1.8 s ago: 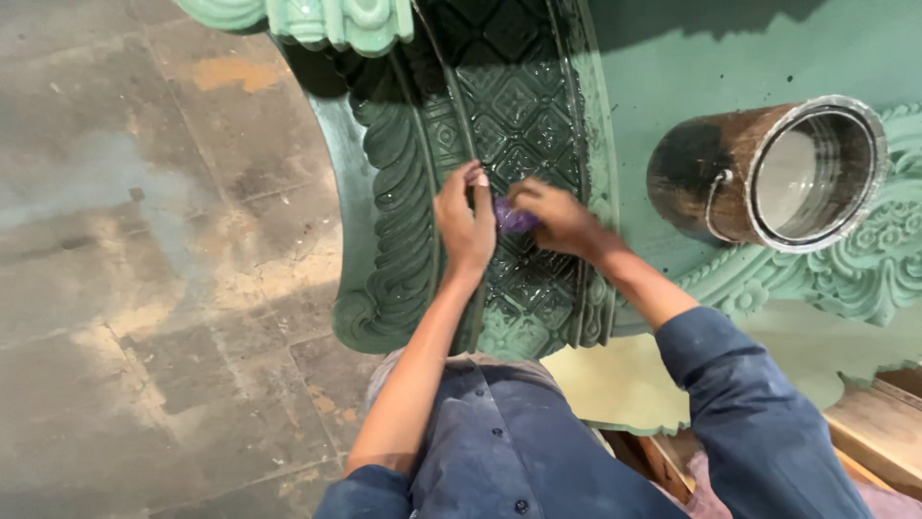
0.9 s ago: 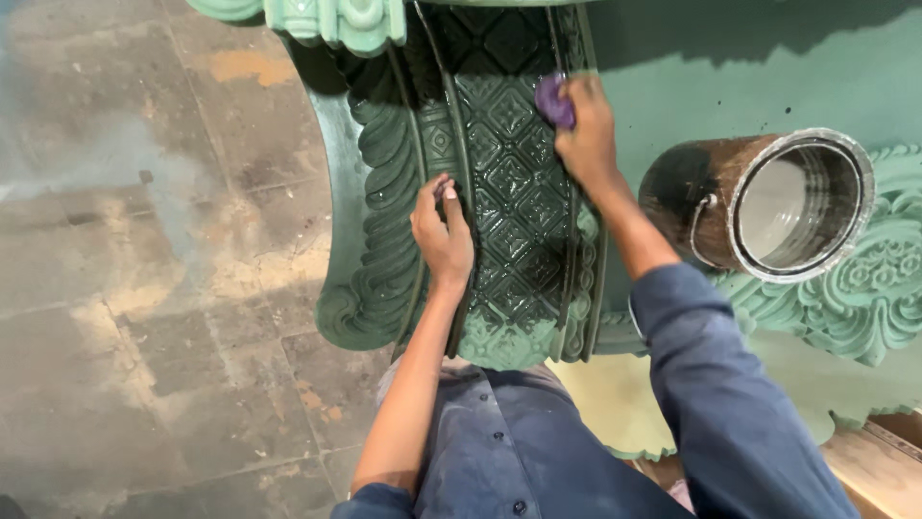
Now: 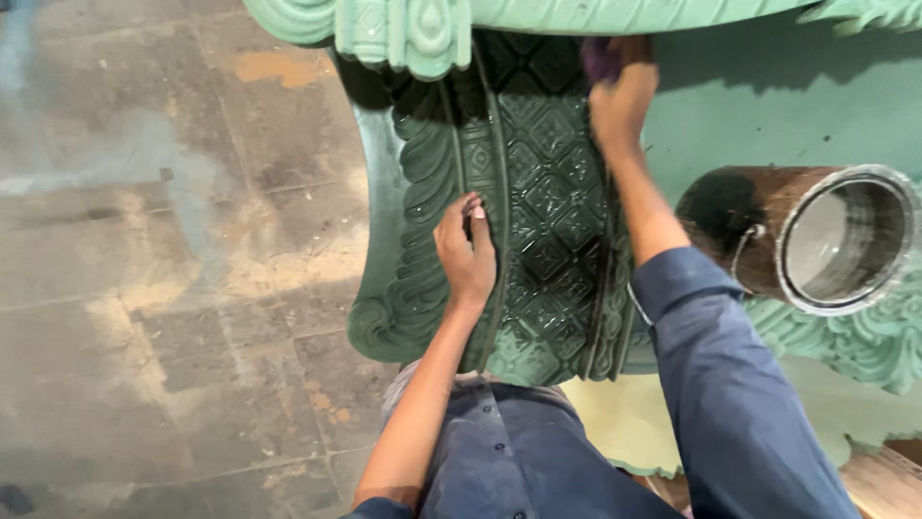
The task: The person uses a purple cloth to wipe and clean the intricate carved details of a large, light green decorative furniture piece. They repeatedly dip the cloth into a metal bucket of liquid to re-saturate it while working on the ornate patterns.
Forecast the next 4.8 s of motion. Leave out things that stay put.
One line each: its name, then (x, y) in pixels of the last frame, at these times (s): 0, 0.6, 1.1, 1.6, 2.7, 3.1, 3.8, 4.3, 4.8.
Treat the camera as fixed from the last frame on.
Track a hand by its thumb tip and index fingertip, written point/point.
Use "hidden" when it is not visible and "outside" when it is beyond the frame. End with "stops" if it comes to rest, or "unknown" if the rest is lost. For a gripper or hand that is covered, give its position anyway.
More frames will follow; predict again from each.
purple cloth: (599, 59) (571, 269) (543, 244) (530, 219) (520, 266) (620, 182) (613, 189) (619, 135) (622, 113)
left hand: (478, 209)/(473, 196) (484, 214)/(481, 199) (480, 231)/(479, 217) (472, 246)/(471, 233) (474, 251)/(473, 236) (468, 250)/(466, 236) (476, 250)/(473, 234) (466, 248)/(463, 232) (446, 244)/(440, 227)
right hand: (603, 73)/(610, 51) (592, 276)/(591, 260) (543, 258)/(546, 242) (541, 240)/(545, 218) (532, 275)/(536, 259) (619, 212)/(630, 191) (614, 218)/(621, 190) (627, 160)/(639, 125) (628, 142)/(629, 104)

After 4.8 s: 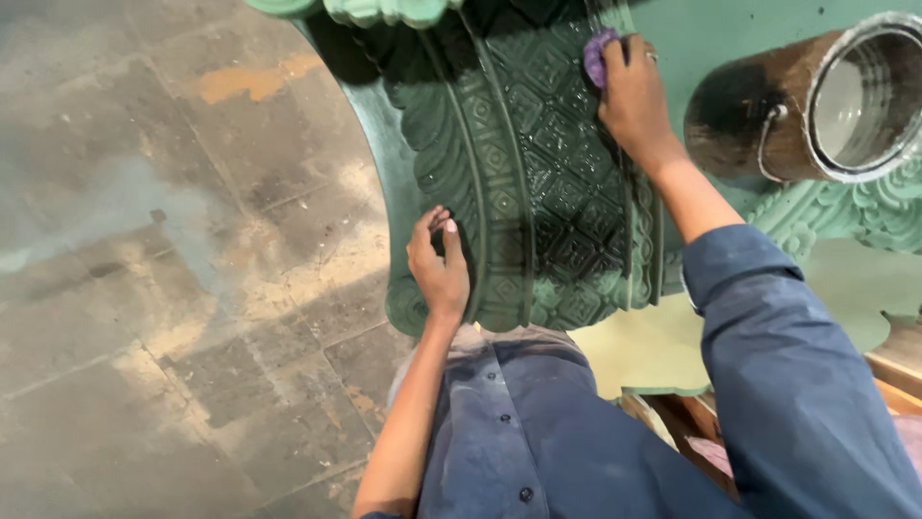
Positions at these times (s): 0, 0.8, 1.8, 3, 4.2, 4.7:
purple cloth: (599, 58) (592, 62) (579, 128) (591, 88) (552, 160) (532, 256)
left hand: (449, 224)/(440, 208) (442, 211)/(432, 196) (466, 191)/(456, 175) (457, 218)/(449, 203) (450, 219)/(439, 203) (459, 222)/(449, 206)
right hand: (610, 86)/(605, 47) (603, 78)/(615, 51) (582, 142)/(574, 124) (585, 117)/(588, 92) (567, 180)/(545, 155) (547, 264)/(526, 247)

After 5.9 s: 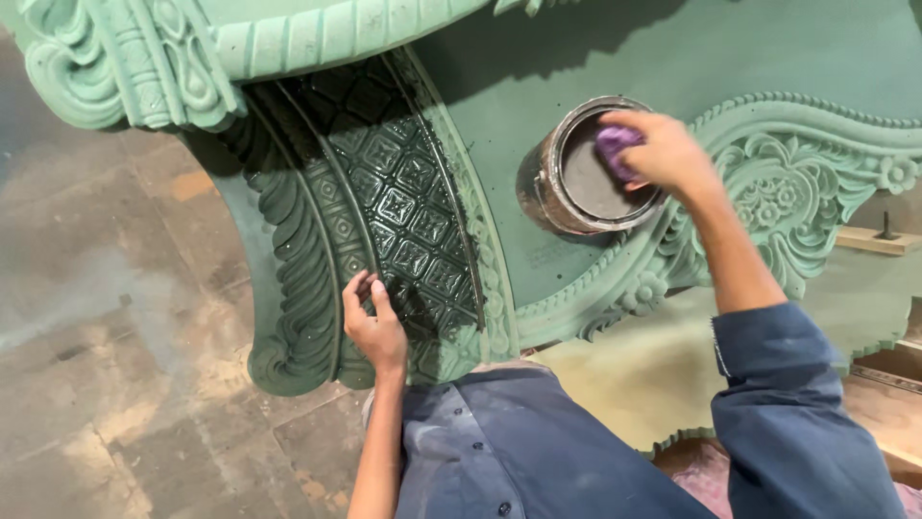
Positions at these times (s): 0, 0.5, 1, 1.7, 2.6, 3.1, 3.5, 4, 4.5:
purple cloth: (619, 150) (578, 166) (625, 165) (657, 142) (615, 216) (440, 311) (396, 353) (382, 320) (412, 311)
left hand: (376, 284)/(365, 272) (381, 285)/(370, 273) (378, 283)/(367, 271) (374, 287)/(363, 275) (343, 303)/(330, 290) (298, 278)/(293, 263) (320, 291)/(318, 276) (335, 298)/(332, 282) (326, 323)/(322, 306)
right hand: (619, 163)/(596, 135) (588, 180)/(573, 150) (621, 175)/(603, 143) (650, 149)/(635, 126) (626, 223)/(619, 201) (437, 310)/(434, 285) (403, 373)/(401, 342) (378, 349)/(376, 317) (410, 347)/(408, 312)

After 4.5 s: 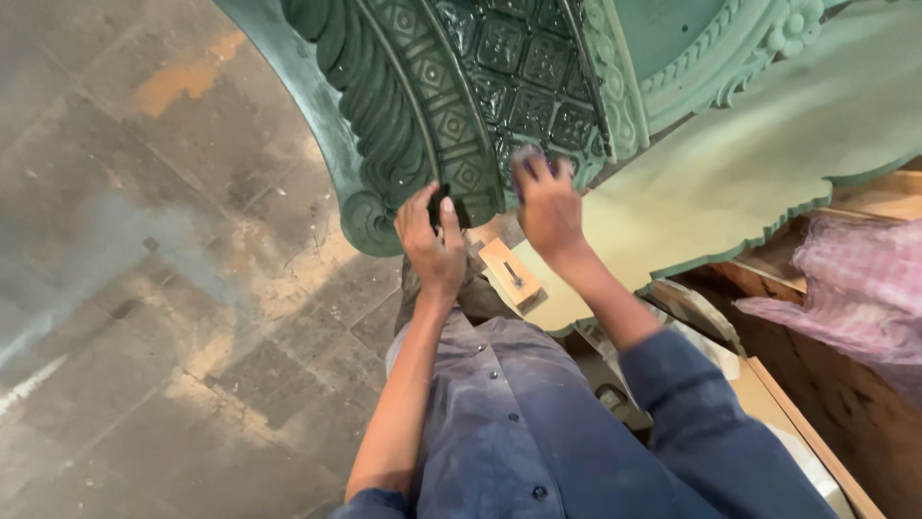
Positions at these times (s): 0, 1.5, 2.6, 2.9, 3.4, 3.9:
purple cloth: (524, 166) (509, 192) (593, 155) (575, 172) (584, 159) (590, 171)
left hand: (445, 203)/(434, 186) (455, 198)/(447, 178) (459, 196)/(451, 174) (463, 193)/(455, 172) (463, 188)/(456, 165) (477, 170)/(470, 148)
right hand: (532, 207)/(520, 168) (528, 218)/(520, 186) (583, 191)/(592, 151) (577, 198)/(575, 155) (577, 197)/(581, 152) (591, 189)/(590, 161)

